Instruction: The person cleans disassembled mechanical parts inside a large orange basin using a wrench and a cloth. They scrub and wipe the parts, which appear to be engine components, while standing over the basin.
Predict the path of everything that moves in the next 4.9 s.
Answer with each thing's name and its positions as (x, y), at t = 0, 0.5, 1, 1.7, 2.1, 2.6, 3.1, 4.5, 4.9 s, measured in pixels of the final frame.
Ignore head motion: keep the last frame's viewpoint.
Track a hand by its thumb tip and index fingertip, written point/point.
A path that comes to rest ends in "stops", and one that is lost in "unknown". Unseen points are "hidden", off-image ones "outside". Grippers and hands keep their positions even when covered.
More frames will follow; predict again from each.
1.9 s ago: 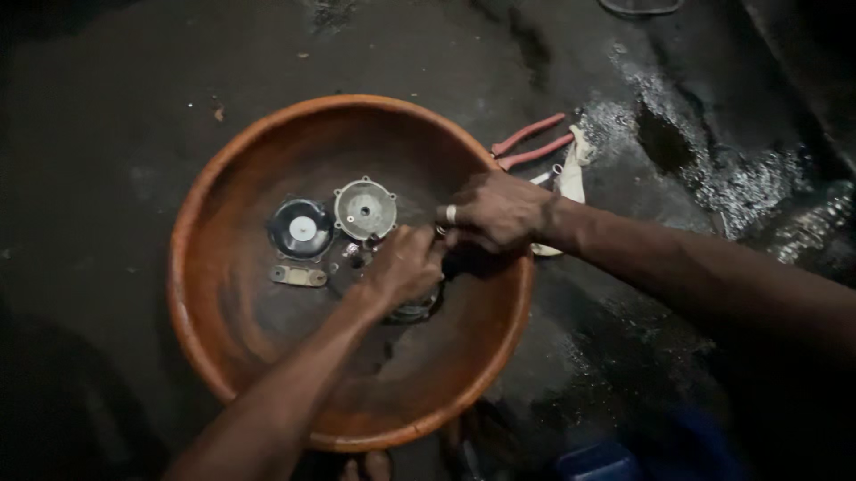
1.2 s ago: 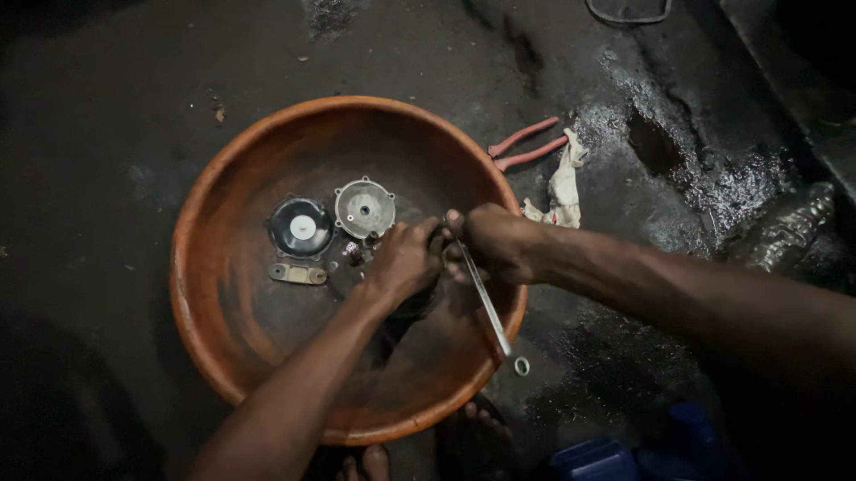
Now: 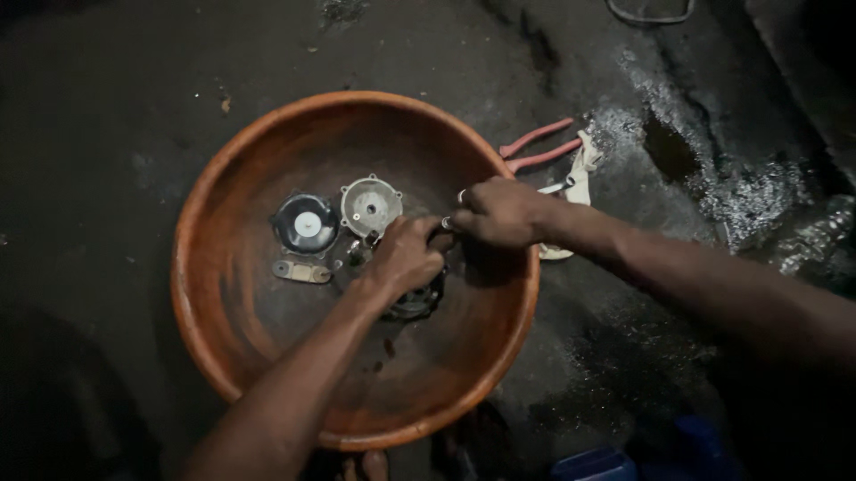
silver ring wrench: (510, 203) (529, 200) (512, 225) (519, 223) (518, 220) (518, 213) (517, 208) (516, 218) (512, 209)
left hand: (438, 243)/(442, 230) (427, 251)/(432, 245) (438, 244)/(454, 219) (441, 241)/(452, 231) (435, 242)/(446, 234) (435, 238)/(445, 227) (438, 246)/(439, 230) (434, 235)/(436, 228) (433, 241)/(443, 236)
right hand: (458, 219)/(473, 220) (464, 172)/(471, 192) (442, 217)/(465, 226) (472, 229)/(469, 220) (472, 233)/(472, 224) (454, 232)/(465, 209) (451, 227)/(470, 220) (453, 234)/(446, 212) (463, 234)/(454, 218)

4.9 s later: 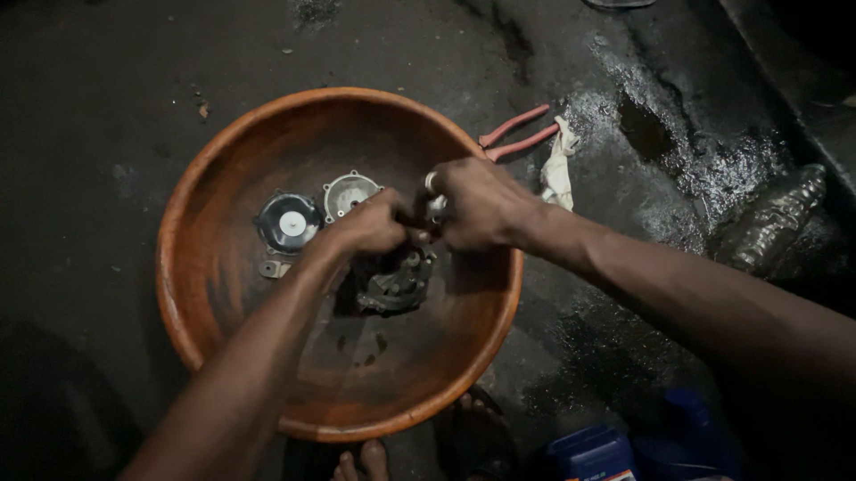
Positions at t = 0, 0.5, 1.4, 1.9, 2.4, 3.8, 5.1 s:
silver ring wrench: (492, 203) (495, 196) (517, 233) (527, 225) (559, 243) (514, 310) (470, 203)
left hand: (419, 239)/(429, 233) (408, 243)/(423, 203) (441, 260)/(441, 240) (440, 248)/(444, 232) (438, 249)/(447, 236) (450, 264)/(454, 237) (429, 262)/(445, 256)
right hand: (446, 229)/(436, 214) (461, 212)/(442, 200) (451, 242)/(473, 234) (447, 198)/(472, 212) (493, 201)/(490, 216) (461, 229)/(456, 268) (454, 207)/(456, 169)

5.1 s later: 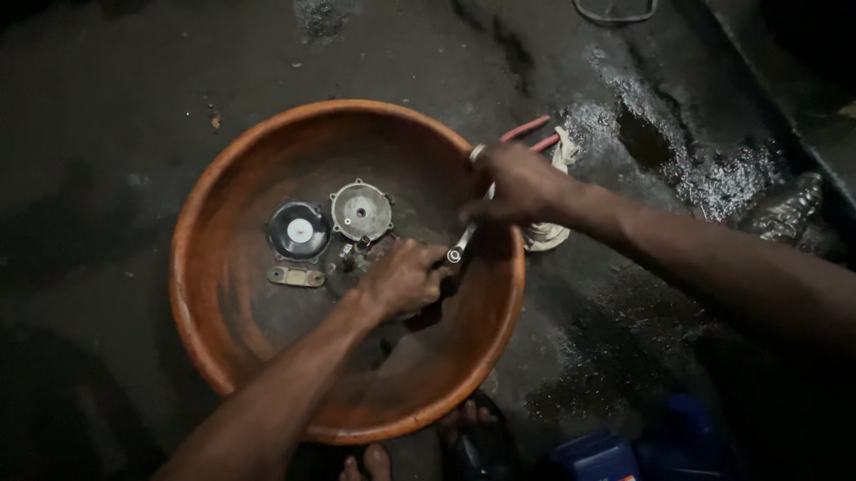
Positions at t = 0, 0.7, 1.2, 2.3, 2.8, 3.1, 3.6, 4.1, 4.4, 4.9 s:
silver ring wrench: (481, 211) (422, 221) (490, 288) (513, 209) (513, 225) (508, 235) stops
left hand: (439, 270)/(455, 263) (467, 274)/(468, 255) (446, 265)/(458, 247) (429, 265)/(434, 250) (430, 263)/(457, 241) (426, 265)/(449, 248) (429, 264)/(444, 235) (443, 264)/(448, 245) (428, 261)/(429, 249) (422, 264)/(444, 234)
right hand: (466, 215)/(468, 176) (348, 173)/(354, 154) (568, 360)/(560, 349) (454, 247)/(477, 236) (469, 252)/(480, 242) (467, 250)/(459, 235) (471, 251)/(483, 245) (466, 251)/(465, 245) (464, 248)/(471, 237) (459, 255)/(466, 243)

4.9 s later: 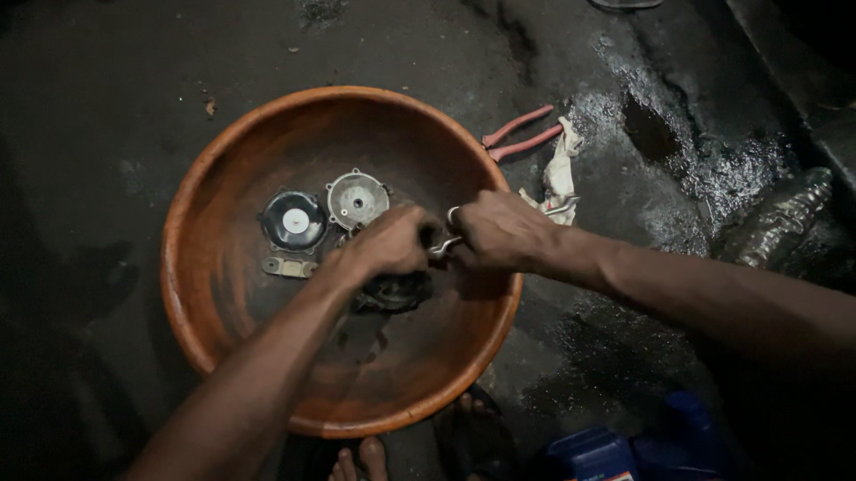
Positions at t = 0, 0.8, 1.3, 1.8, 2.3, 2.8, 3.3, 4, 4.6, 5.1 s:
silver ring wrench: (506, 227) (499, 220) (503, 219) (529, 193) (524, 188) (529, 190) (529, 192) (482, 196) (481, 197) (500, 170)
dark greasy engine part: (393, 278) (392, 276) (391, 278) (392, 278) (394, 276) (397, 296) (409, 259) (401, 243) (369, 266) (403, 253)
slim dark socket bit: hidden hidden hidden (454, 206) (453, 201) (457, 200) (461, 203) (433, 216) (407, 227) (437, 206)
left hand: (418, 258)/(440, 229) (424, 249)/(424, 229) (415, 257)/(423, 244) (432, 240)/(437, 211) (417, 299)/(381, 242) (408, 282)/(416, 278) (395, 246)/(433, 243) (390, 272)/(392, 206) (377, 283)/(376, 244) (420, 237)/(416, 199)
right hand: (454, 249)/(461, 237) (454, 240)/(467, 230) (452, 237)/(465, 230) (487, 198)/(479, 189) (483, 199)/(480, 182) (486, 197)/(496, 187) (490, 201)/(490, 190) (442, 221)/(438, 206) (423, 214)/(438, 201) (442, 182)/(466, 179)

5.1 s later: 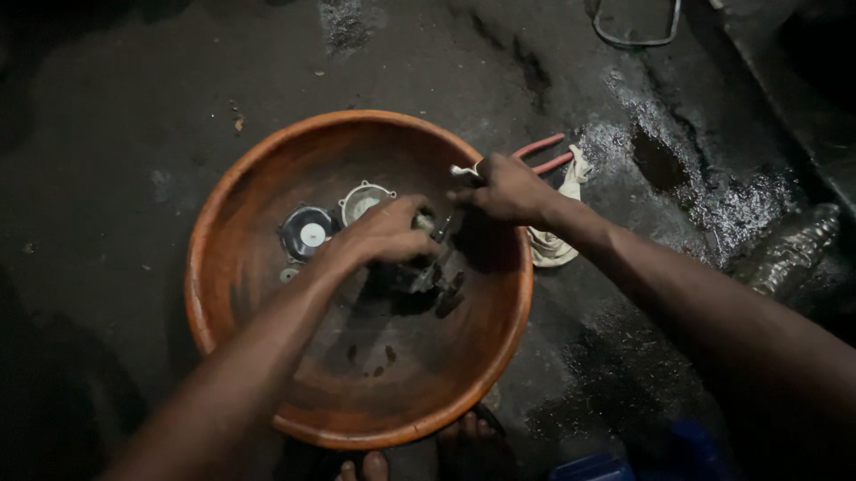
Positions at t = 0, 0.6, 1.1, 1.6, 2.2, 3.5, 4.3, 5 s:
silver ring wrench: (511, 187) (509, 188) (520, 196) (509, 205) (496, 184) (483, 216) (499, 186) (477, 271)
dark greasy engine part: (415, 265) (423, 266) (425, 265) (426, 268) (415, 281) (410, 283) (404, 290) (407, 290)
left hand: (432, 250)/(429, 213) (451, 228)/(443, 208) (437, 227)/(437, 214) (428, 214)/(430, 214) (417, 253)/(412, 241) (417, 242)/(418, 236) (424, 247)/(423, 248) (426, 255)/(428, 247)
right hand: (454, 197)/(478, 195) (452, 198)/(471, 197) (470, 177)/(477, 181) (455, 178)/(478, 186) (427, 217)/(444, 209) (430, 203)/(457, 214) (440, 177)/(438, 172) (420, 223)/(424, 221)

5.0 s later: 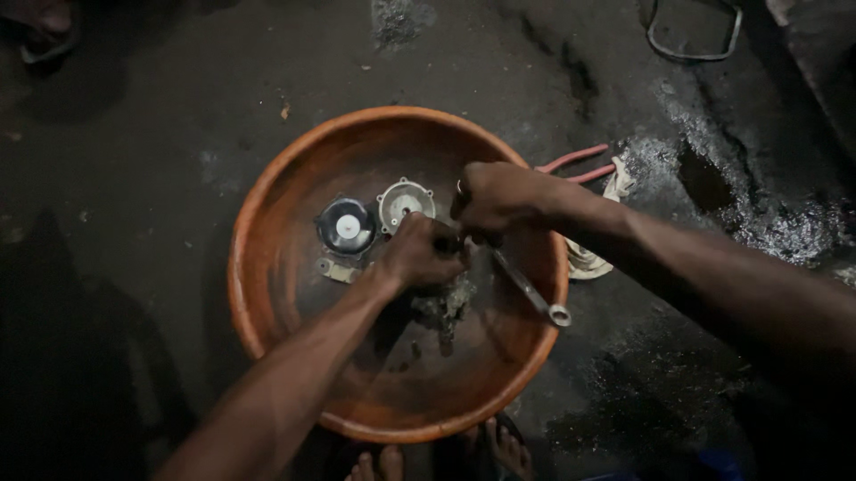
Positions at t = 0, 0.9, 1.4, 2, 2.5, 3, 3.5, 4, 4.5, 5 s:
silver ring wrench: (516, 279) (528, 196) (518, 222) (510, 223) (517, 212) (513, 227) (507, 231) (496, 235) (550, 208) (540, 207)
dark greasy engine part: (440, 293) (438, 291) (435, 290) (433, 290) (434, 292) (435, 295) (427, 299) (425, 303) (432, 293) (450, 281)
slim dark socket bit: hidden hidden hidden hidden (448, 219) (441, 225) (452, 227) (464, 229) (475, 231) (471, 230)
left hand: (462, 259)/(464, 251) (462, 245)/(456, 250) (453, 250)/(457, 250) (455, 253)/(458, 244) (451, 257)/(457, 245) (451, 264)/(460, 243) (433, 272)/(454, 236) (423, 264)/(445, 239) (443, 252)/(454, 230) (468, 218)/(465, 206)
right hand: (462, 227)/(465, 225) (456, 213)/(478, 200) (460, 219)/(492, 201) (456, 226)/(472, 210) (467, 225)/(464, 208) (453, 237)/(471, 215) (453, 240)/(458, 229) (425, 265)/(442, 240) (477, 209)/(491, 205) (476, 206)/(503, 207)

